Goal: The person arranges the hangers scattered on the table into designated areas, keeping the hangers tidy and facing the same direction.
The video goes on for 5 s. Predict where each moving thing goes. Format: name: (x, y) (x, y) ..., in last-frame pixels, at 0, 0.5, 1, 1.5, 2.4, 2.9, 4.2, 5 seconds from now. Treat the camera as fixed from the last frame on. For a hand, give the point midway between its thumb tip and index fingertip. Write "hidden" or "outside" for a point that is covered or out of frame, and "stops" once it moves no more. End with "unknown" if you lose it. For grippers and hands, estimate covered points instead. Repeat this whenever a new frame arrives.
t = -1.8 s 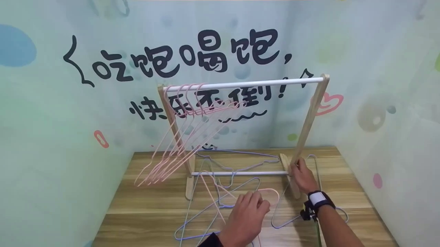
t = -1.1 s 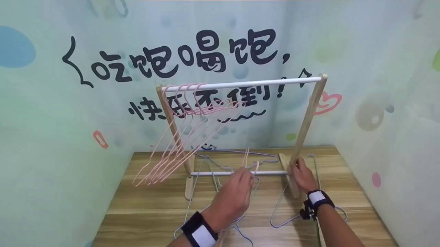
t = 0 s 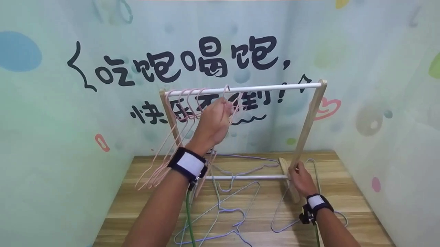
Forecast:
pink wire hanger: (217, 139) (208, 137) (206, 137) (213, 134) stops
left hand: (229, 102) (218, 98) (218, 101) (221, 107) (211, 116) (211, 117) (191, 177) (190, 174)

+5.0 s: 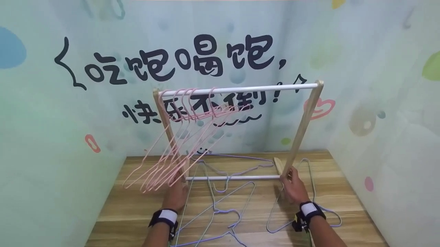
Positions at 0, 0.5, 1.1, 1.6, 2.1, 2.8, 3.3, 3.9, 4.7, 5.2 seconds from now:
right hand: (284, 166) (284, 166) (285, 170) (263, 169) (238, 174) (231, 175) (236, 175) (242, 174) (239, 164) (244, 158)

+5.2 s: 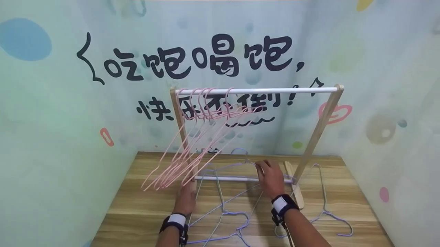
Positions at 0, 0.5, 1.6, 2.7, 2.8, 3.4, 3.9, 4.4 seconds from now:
blue wire hanger: (247, 172) (268, 174) (312, 148) (323, 135) (322, 136) (319, 138) stops
right hand: (255, 160) (271, 159) (325, 137) (335, 117) (334, 119) (332, 123) (335, 121) (328, 130)

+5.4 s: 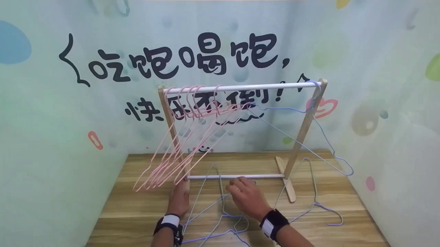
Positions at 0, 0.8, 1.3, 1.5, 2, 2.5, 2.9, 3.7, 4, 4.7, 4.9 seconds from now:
blue wire hanger: (208, 212) (208, 211) (214, 212) (219, 212) (230, 203) (240, 190) (244, 190) (253, 194) (257, 190) (271, 175) (274, 168)
right hand: (229, 184) (223, 203) (230, 204) (232, 203) (244, 193) (255, 189) (258, 186) (258, 180) (262, 175) (273, 162) (276, 158)

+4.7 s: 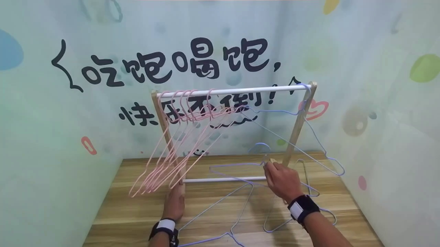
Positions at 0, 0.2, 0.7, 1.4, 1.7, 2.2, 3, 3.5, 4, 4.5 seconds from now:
blue wire hanger: (265, 176) (268, 170) (275, 158) (293, 135) (298, 130) (288, 128) (281, 128) (283, 126) (275, 132) (274, 133)
right hand: (267, 164) (269, 159) (276, 146) (295, 121) (301, 114) (289, 111) (279, 113) (281, 109) (273, 116) (271, 117)

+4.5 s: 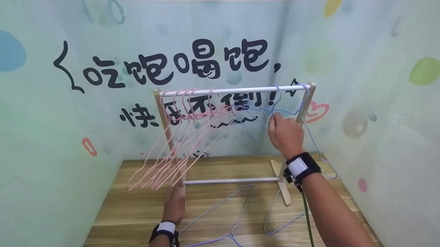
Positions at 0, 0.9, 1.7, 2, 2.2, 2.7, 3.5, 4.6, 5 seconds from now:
blue wire hanger: (275, 132) (283, 132) (286, 131) (288, 129) stops
blue wire hanger: (219, 221) (219, 221) (219, 221) (219, 221) (219, 221) (219, 221) (219, 221) (224, 219) (229, 217)
right hand: (273, 116) (283, 117) (285, 114) (289, 111) (292, 110) (287, 120) (244, 181) (245, 207) (247, 204)

